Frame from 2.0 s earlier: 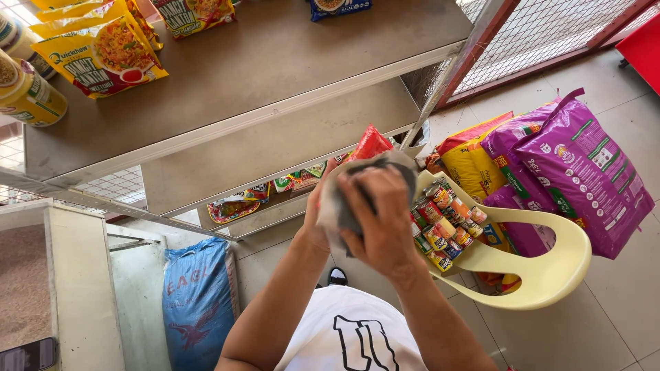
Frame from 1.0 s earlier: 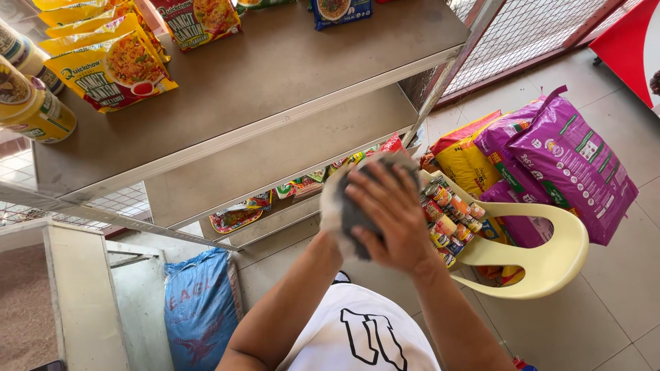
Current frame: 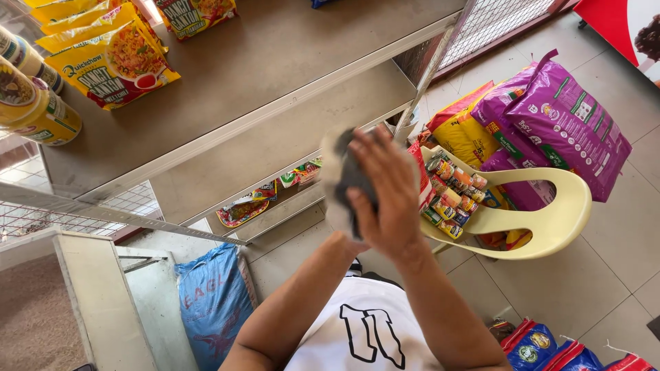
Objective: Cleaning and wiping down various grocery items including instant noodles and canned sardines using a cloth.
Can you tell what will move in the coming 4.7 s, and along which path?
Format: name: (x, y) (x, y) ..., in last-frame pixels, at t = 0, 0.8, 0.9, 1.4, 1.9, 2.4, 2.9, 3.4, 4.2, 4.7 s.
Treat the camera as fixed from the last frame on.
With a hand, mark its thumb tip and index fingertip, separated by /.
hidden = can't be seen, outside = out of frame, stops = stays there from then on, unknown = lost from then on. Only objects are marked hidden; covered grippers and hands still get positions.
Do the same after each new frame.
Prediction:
red instant noodle packet: (416, 170) (394, 154) (393, 141) (436, 117) (432, 112) (427, 110) (421, 113) (366, 156) (219, 277) hidden
gray and white cloth: (353, 183) (448, 145) (425, 154) (480, 131) (475, 126) (461, 132) (463, 117) (401, 122) (209, 235) (162, 293)
left hand: (342, 174)/(370, 153) (346, 134)/(404, 121) (353, 129)/(413, 117) (396, 109)/(456, 92) (394, 103)/(453, 84) (383, 104)/(446, 91) (381, 104)/(447, 86) (347, 125)/(381, 105) (193, 254)/(201, 221) (171, 292)/(177, 259)
right hand: (355, 182)/(361, 141) (456, 136)/(467, 104) (431, 161)/(435, 125) (476, 149)/(475, 119) (480, 144)/(475, 116) (469, 151)/(459, 123) (467, 136)/(458, 107) (400, 134)/(393, 101) (215, 260)/(182, 237) (169, 305)/(135, 283)

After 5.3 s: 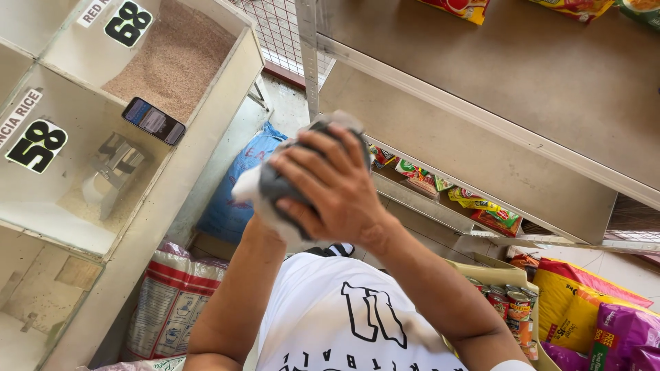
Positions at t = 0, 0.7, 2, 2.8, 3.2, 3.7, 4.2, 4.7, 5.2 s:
red instant noodle packet: hidden (315, 222) (379, 190) (342, 210) (390, 213) (530, 249) outside outside (521, 284)
gray and white cloth: (289, 183) (367, 198) (368, 282) (402, 207) (459, 224) (587, 307) outside outside (636, 338)
left hand: (273, 163)/(300, 150) (315, 175)/(344, 157) (321, 227)/(354, 208) (341, 162)/(391, 160) (405, 159)/(466, 174) (527, 202)/(608, 257) (634, 270)/outside (615, 282)/outside (560, 266)/(602, 274)
right hand: (280, 195)/(277, 155) (351, 213)/(353, 173) (362, 301)/(361, 258) (380, 222)/(395, 179) (436, 233)/(463, 193) (585, 313)/(630, 283) outside/(617, 352) outside (623, 338)/outside

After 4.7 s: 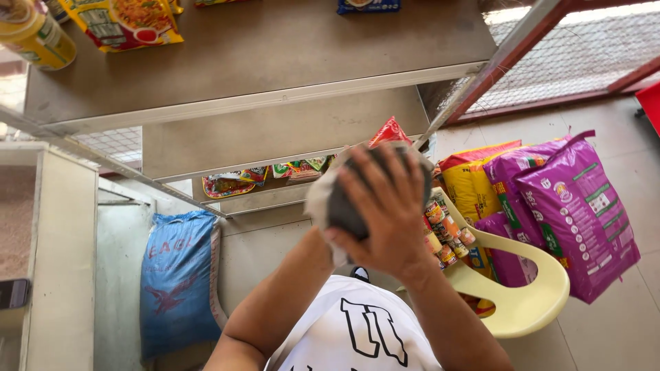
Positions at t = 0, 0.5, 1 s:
red instant noodle packet: (390, 136) (311, 196) (345, 174)
gray and white cloth: (353, 198) (335, 180) (356, 204)
left hand: (342, 151)/(384, 144) (319, 165)/(350, 150) (326, 162)/(362, 147)
right hand: (336, 212)/(350, 164) (326, 187)/(336, 137) (352, 209)/(362, 163)

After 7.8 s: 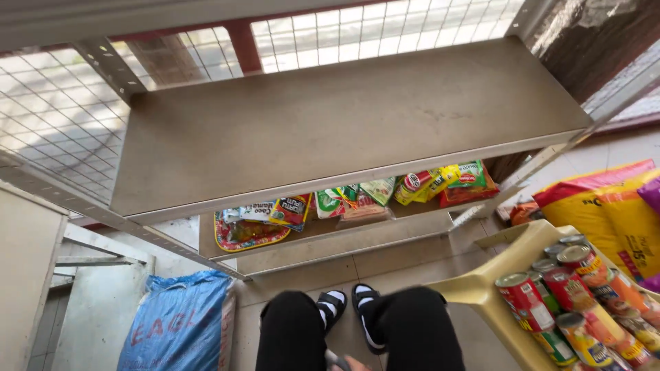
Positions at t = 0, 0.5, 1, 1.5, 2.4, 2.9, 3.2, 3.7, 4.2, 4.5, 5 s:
gray and white cloth: (336, 361) (349, 355) outside outside outside outside outside outside (421, 348) (402, 258) (277, 249)
red Mega sardines can: (524, 301) (524, 301) (524, 301) (524, 301) (535, 323) (536, 285) (433, 236) (337, 292) (336, 252) (325, 244) (281, 265)
right hand: (335, 368)/(341, 357) (343, 327)/(340, 326) outside outside outside outside outside outside unknown

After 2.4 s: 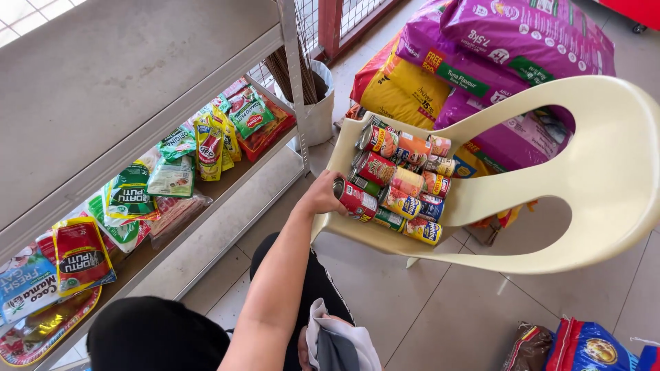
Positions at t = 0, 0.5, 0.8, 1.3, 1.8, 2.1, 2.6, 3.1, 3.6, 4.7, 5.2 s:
gray and white cloth: (338, 342) (300, 345) (293, 365) outside (174, 322) (41, 266) outside outside outside (57, 234) outside
red Mega sardines can: (356, 200) (298, 179) (104, 211) outside outside (11, 294) outside outside outside (28, 308) (22, 316)
left hand: (343, 215)/(345, 179) (291, 201)/(272, 157) (74, 240)/(66, 199) outside outside outside outside outside outside outside outside
right hand: (323, 316)/(315, 339) (282, 323)/(270, 338) (267, 345)/(261, 366) (275, 341)/(270, 369) unknown

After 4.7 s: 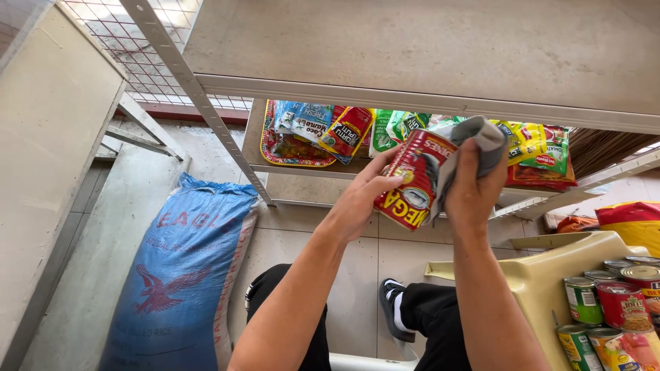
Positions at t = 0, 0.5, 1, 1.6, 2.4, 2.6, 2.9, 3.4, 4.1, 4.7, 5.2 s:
gray and white cloth: (472, 155) (433, 166) (491, 151) (475, 160) (409, 196) (387, 201) (401, 194) (372, 229) (395, 203) (412, 181) (400, 189)
red Mega sardines can: (415, 179) (403, 179) (436, 180) (421, 179) (396, 171) (380, 163) (379, 190) (378, 162) (380, 176) (387, 191) (386, 187)
left hand: (396, 173)/(404, 148) (386, 162)/(396, 146) (432, 234)/(423, 148) (410, 216)/(411, 145) (393, 181)/(402, 152) (350, 146)/(397, 147) (360, 147)/(405, 159) (346, 141)/(389, 154) (355, 149)/(392, 152) (366, 153)/(400, 157) (374, 153)/(396, 167)
right hand: (460, 147)/(466, 133) (415, 171)/(438, 132) (495, 153)/(483, 138) (461, 161)/(469, 137) (411, 218)/(425, 159) (373, 234)/(369, 189) (391, 221)/(380, 188) (384, 259)/(357, 224) (400, 229)/(379, 204) (406, 211)/(387, 184) (396, 222)/(381, 199)

